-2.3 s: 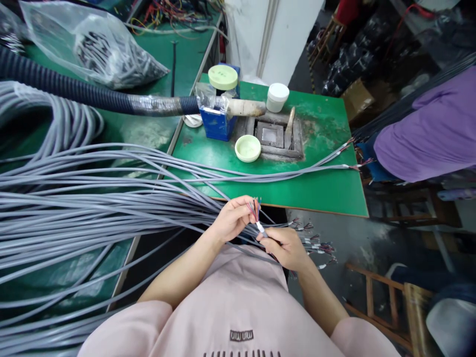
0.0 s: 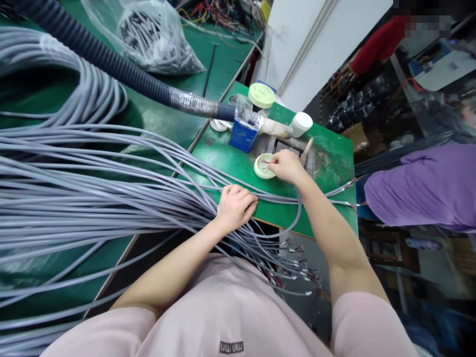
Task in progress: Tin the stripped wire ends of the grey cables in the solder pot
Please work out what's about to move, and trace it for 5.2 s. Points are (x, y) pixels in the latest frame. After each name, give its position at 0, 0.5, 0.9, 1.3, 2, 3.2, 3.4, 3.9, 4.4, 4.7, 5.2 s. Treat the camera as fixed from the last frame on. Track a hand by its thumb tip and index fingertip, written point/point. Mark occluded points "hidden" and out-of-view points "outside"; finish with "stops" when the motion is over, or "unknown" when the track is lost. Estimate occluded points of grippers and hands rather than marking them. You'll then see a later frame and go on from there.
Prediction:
grey cable with stripped wire ends: (299, 208) (312, 199) (306, 195) (303, 195) (305, 196) (282, 247) (282, 242) (284, 244) (283, 262) (281, 262) (275, 258)
left hand: (256, 202)/(258, 201) (256, 200)/(257, 200) (256, 200)/(257, 200) (256, 200)/(257, 200) (256, 200)/(257, 200) (276, 224)/(275, 228) (276, 225)/(281, 226) (283, 234)/(285, 234) (292, 246)/(288, 248) (291, 248)/(286, 246) (283, 237)/(280, 231)
right hand: (271, 166)/(270, 168) (295, 156)/(297, 161) (295, 155)/(298, 158) (294, 156)/(296, 158) (295, 157)/(298, 158) (276, 243)/(268, 247) (275, 241)/(267, 242) (276, 240)/(270, 236) (283, 225)/(286, 233) (278, 226)/(281, 231) (286, 221)/(282, 226)

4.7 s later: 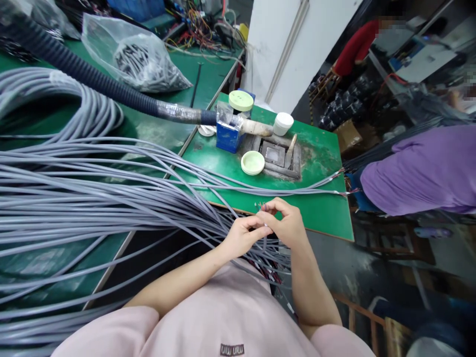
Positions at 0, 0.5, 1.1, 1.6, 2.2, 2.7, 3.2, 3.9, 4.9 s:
grey cable with stripped wire ends: (266, 245) (259, 241) (265, 241) (304, 188) (293, 185) (291, 186) (294, 183) (300, 178) (312, 193)
left hand: (273, 230)/(271, 232) (265, 221)/(264, 218) (251, 201)/(257, 209) (231, 182)/(232, 180) (232, 185)/(234, 183) (232, 185)/(234, 183) (232, 185)/(234, 184) stops
right hand: (260, 212)/(263, 217) (267, 206)/(264, 211) (257, 223)/(249, 213) (276, 148)/(270, 146) (261, 150)/(258, 151) (259, 152)/(256, 153) (264, 147)/(260, 148) (288, 138)/(285, 139) (292, 162)/(284, 153)

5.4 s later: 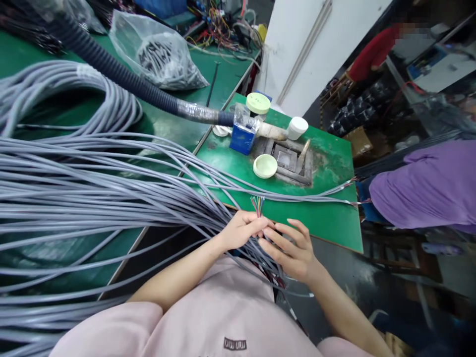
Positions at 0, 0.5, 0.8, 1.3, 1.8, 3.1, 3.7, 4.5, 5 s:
grey cable with stripped wire ends: (264, 248) (270, 256) (272, 259) (274, 261) (273, 262) (292, 270) hidden hidden hidden
grey cable with stripped wire ends: hidden hidden hidden hidden hidden hidden (295, 199) (270, 258) (264, 258)
left hand: (271, 219)/(272, 233) (274, 228)/(279, 235) (275, 226)/(278, 233) (276, 229)/(279, 235) (277, 230)/(273, 241) (274, 210)/(275, 204) (279, 207)/(276, 206) (274, 230)/(273, 232) (265, 216)/(261, 211)
right hand: (269, 248)/(259, 245) (272, 251)/(262, 249) (272, 250)/(262, 248) (275, 253)/(263, 247) (275, 253)/(262, 248) (310, 274)/(308, 260) (312, 227)/(300, 213) (272, 251)/(251, 253) (263, 233)/(254, 242)

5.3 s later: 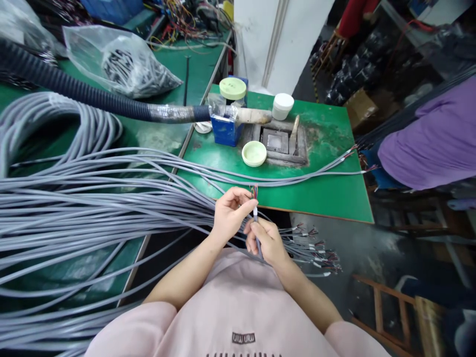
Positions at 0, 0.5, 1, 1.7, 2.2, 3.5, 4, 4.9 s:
grey cable with stripped wire ends: (259, 246) (268, 244) (265, 237) (291, 196) (292, 185) (300, 176) (303, 174) (291, 187)
left hand: (257, 200)/(251, 198) (263, 217)/(269, 216) (261, 203)/(255, 206) (241, 182)/(241, 181) stops
right hand: (251, 222)/(245, 233) (267, 206)/(253, 214) (263, 204)/(258, 203) (262, 151)/(268, 162) (254, 149)/(257, 153) (283, 137)/(284, 143) (282, 133)/(286, 139) (253, 150)/(256, 154)

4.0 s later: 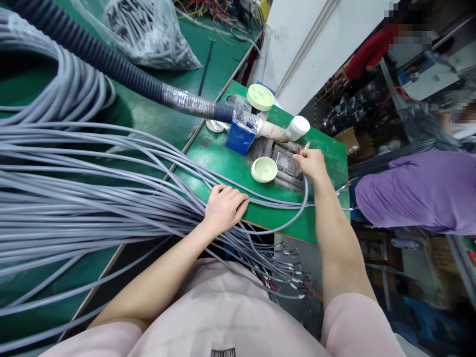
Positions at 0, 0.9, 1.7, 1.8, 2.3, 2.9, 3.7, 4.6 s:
grey cable with stripped wire ends: (305, 201) (295, 214) (300, 200) (300, 201) (306, 205) (276, 257) (280, 269) (277, 285)
left hand: (248, 201)/(247, 200) (247, 201)/(246, 201) (247, 200)/(247, 200) (248, 200)/(247, 200) (248, 200)/(247, 201) (266, 220)/(265, 213) (278, 235)/(280, 234) (288, 265)/(281, 264)
right hand: (294, 156)/(297, 163) (265, 166)/(265, 170) (293, 160)/(292, 166) (292, 161)/(292, 166) (298, 162)/(299, 170) (266, 216)/(265, 224) (276, 239)/(268, 220) (286, 233)/(278, 247)

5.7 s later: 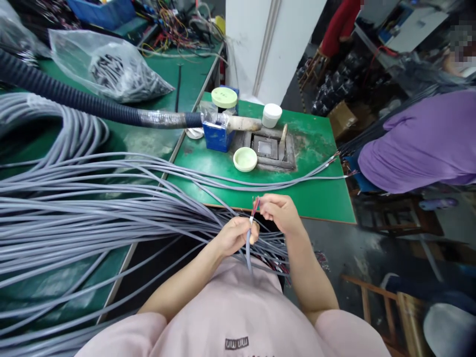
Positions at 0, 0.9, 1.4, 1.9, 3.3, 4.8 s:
grey cable with stripped wire ends: (248, 250) (252, 249) (244, 238) (243, 242) (285, 166) (285, 156)
left hand: (250, 222)/(255, 237) (254, 229)/(257, 237) (239, 215)/(248, 222) (235, 201)/(240, 221) (229, 191)/(232, 189) (227, 190)/(229, 186)
right hand: (261, 202)/(257, 204) (252, 206)/(254, 213) (261, 208)/(259, 213) (247, 230)/(233, 228) (250, 143)/(247, 147) (279, 124)/(277, 129)

